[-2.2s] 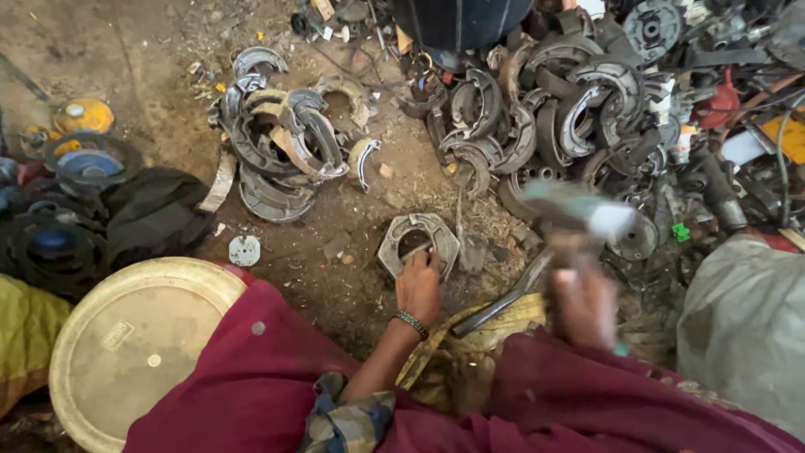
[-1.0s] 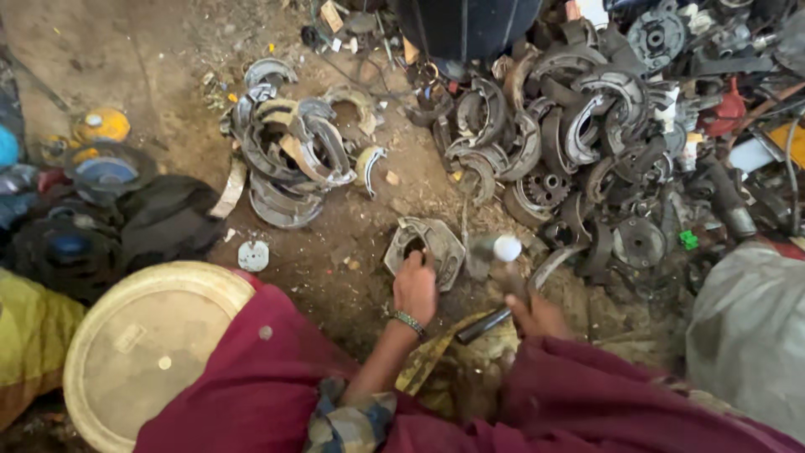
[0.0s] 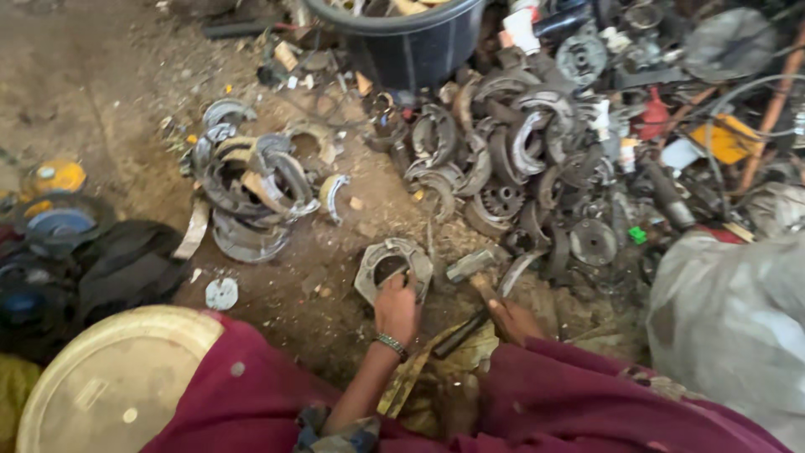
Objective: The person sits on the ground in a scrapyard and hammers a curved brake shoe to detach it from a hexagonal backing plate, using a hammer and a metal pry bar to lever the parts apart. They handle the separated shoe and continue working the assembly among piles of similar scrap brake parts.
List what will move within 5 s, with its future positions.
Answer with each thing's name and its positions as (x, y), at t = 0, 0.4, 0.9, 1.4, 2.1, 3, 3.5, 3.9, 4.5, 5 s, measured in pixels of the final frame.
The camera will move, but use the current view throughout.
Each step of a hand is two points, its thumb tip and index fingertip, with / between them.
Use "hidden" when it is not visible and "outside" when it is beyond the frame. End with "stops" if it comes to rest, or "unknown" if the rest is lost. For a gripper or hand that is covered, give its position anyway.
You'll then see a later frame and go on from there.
short metal rod: (396, 273) (397, 278) hidden hidden (379, 283) stops
left hand: (416, 296)/(413, 268) (415, 287)/(413, 268) (406, 323)/(400, 268) (412, 333)/(406, 282) (416, 349)/(408, 300) (416, 352)/(406, 304) (416, 351)/(407, 304) (404, 324)/(402, 288) (397, 323)/(391, 289) (389, 314)/(385, 289)
right hand: (480, 303)/(488, 300) (539, 331)/(540, 305) outside (474, 446)/(414, 404) (490, 429)/(446, 400) (500, 424)/(444, 393) (487, 419)/(422, 387) (461, 427)/(432, 386) (476, 430)/(442, 376) (478, 427)/(444, 373)

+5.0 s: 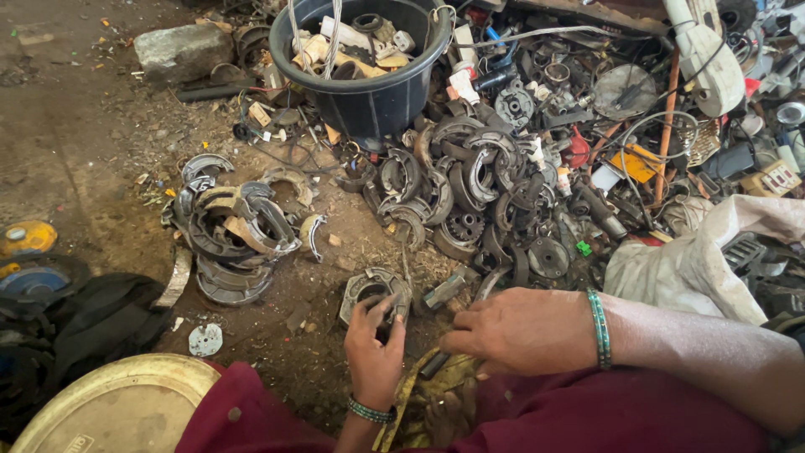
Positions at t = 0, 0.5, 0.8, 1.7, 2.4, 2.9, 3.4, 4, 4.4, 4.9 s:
left hand: (399, 317)/(393, 296) (393, 318)/(385, 292) (382, 309)/(380, 286) (340, 320)/(369, 275) (345, 324)/(378, 275) (345, 326)/(377, 275) (381, 332)/(402, 277) (406, 322)/(389, 299) (421, 318)/(407, 292) (414, 322)/(404, 299)
right hand: (489, 380)/(457, 345) (484, 380)/(450, 343) (474, 375)/(433, 336) (467, 393)/(415, 358) (466, 374)/(433, 333) (460, 381)/(424, 345) (457, 357)/(430, 311) (484, 299)/(466, 267) (484, 320)/(493, 293) (469, 329)/(475, 331)

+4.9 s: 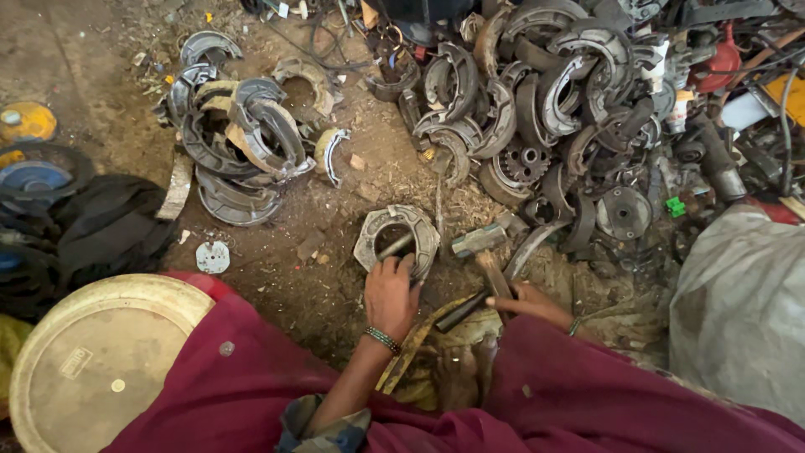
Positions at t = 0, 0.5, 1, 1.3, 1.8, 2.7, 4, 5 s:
hammer with wooden handle: (487, 257) (472, 278) (424, 324) (320, 304) (334, 254) (330, 275) (321, 276) (318, 287)
left hand: (418, 285)/(411, 257) (465, 303)/(428, 238) (441, 339)/(412, 284) (360, 316)/(272, 303) (365, 271)/(310, 258) (348, 277)/(291, 258) (345, 275)/(290, 260) (337, 294)/(285, 281)
right hand: (484, 302)/(492, 302) (489, 324)/(487, 289) (504, 345)/(501, 305) (513, 325)/(511, 313) (500, 331)/(498, 323) (492, 326)/(488, 316) (492, 326)/(490, 316) (483, 341)/(480, 329)

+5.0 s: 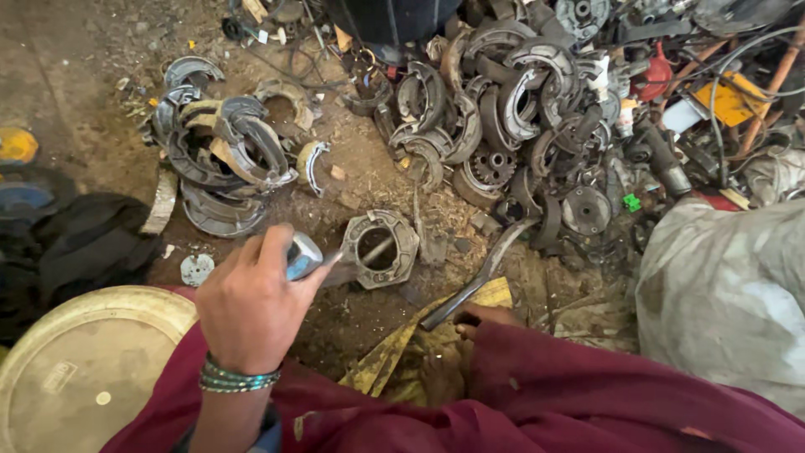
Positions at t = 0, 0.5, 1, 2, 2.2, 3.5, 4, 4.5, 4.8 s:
hammer with wooden handle: (312, 260) (309, 255) (316, 274) (442, 315) (469, 312) (464, 241) (452, 249) (460, 252) (523, 215)
left hand: (330, 260)/(285, 246) (323, 252)/(279, 242) (341, 270)/(294, 247) (460, 327)/(420, 301) (490, 331)/(455, 292) (397, 268)/(396, 261) (396, 265)/(396, 259) (401, 273)/(395, 264) (406, 273)/(398, 261)
right hand: (467, 325)/(463, 315) (465, 328)/(462, 318) (460, 334)/(458, 323) (483, 349)/(464, 311) (468, 343)/(465, 301) (468, 277)/(474, 256) (462, 277)/(464, 255) (469, 281)/(482, 267) (500, 255)/(499, 236)

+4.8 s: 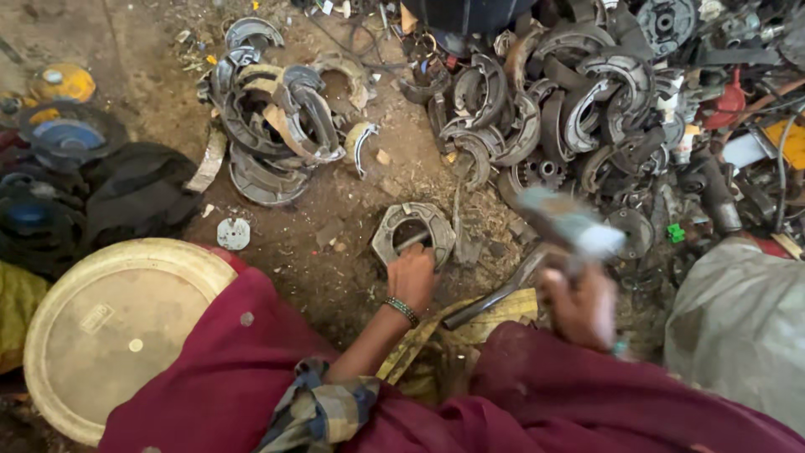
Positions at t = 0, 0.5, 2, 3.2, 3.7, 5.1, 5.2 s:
hammer with wooden handle: (572, 237) (504, 252) (716, 279) (496, 259) (611, 268) (482, 265) (496, 253)
left hand: (436, 274)/(429, 261) (429, 267)/(425, 261) (438, 275)/(430, 263) (423, 260)/(423, 258) (427, 259)/(427, 259) stops
right hand: (541, 274)/(542, 254) (510, 281)/(516, 270) (608, 297)/(612, 261) (505, 288)/(508, 283) (577, 289)/(589, 266) (510, 282)/(515, 267) (516, 278)/(526, 264)

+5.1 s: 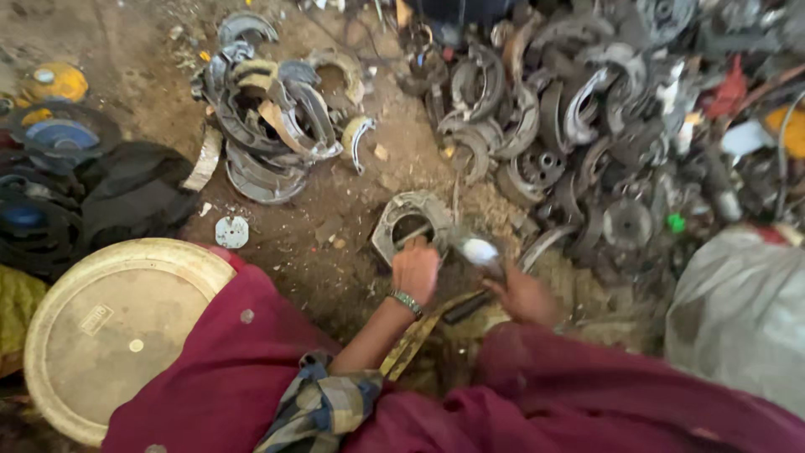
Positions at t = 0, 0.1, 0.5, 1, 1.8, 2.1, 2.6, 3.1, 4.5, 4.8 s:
hammer with wooden handle: (482, 258) (496, 246) (631, 277) (715, 250) (500, 264) (501, 267) (499, 267) (500, 266) (535, 226) (629, 264)
curved brake shoe: (435, 208) (435, 208) (435, 208) (435, 208) (435, 208) (434, 206) (429, 242) (441, 234) stops
left hand: (432, 254)/(431, 252) (431, 255)/(429, 253) (431, 254)/(431, 253) (431, 256)/(430, 254) (441, 251)/(431, 245) (441, 210)/(424, 206) (421, 205)/(411, 225) (430, 259)/(421, 237) (423, 256)/(422, 259) (420, 261)/(421, 262)
right hand: (510, 274)/(515, 260) (516, 271)/(526, 257) (549, 262)/(548, 240) (627, 278)/(610, 252) (505, 291)/(511, 276) (503, 294)/(513, 281) (501, 292)/(515, 284) (502, 293)/(516, 283) (529, 260)/(531, 265) (550, 272)/(557, 247)

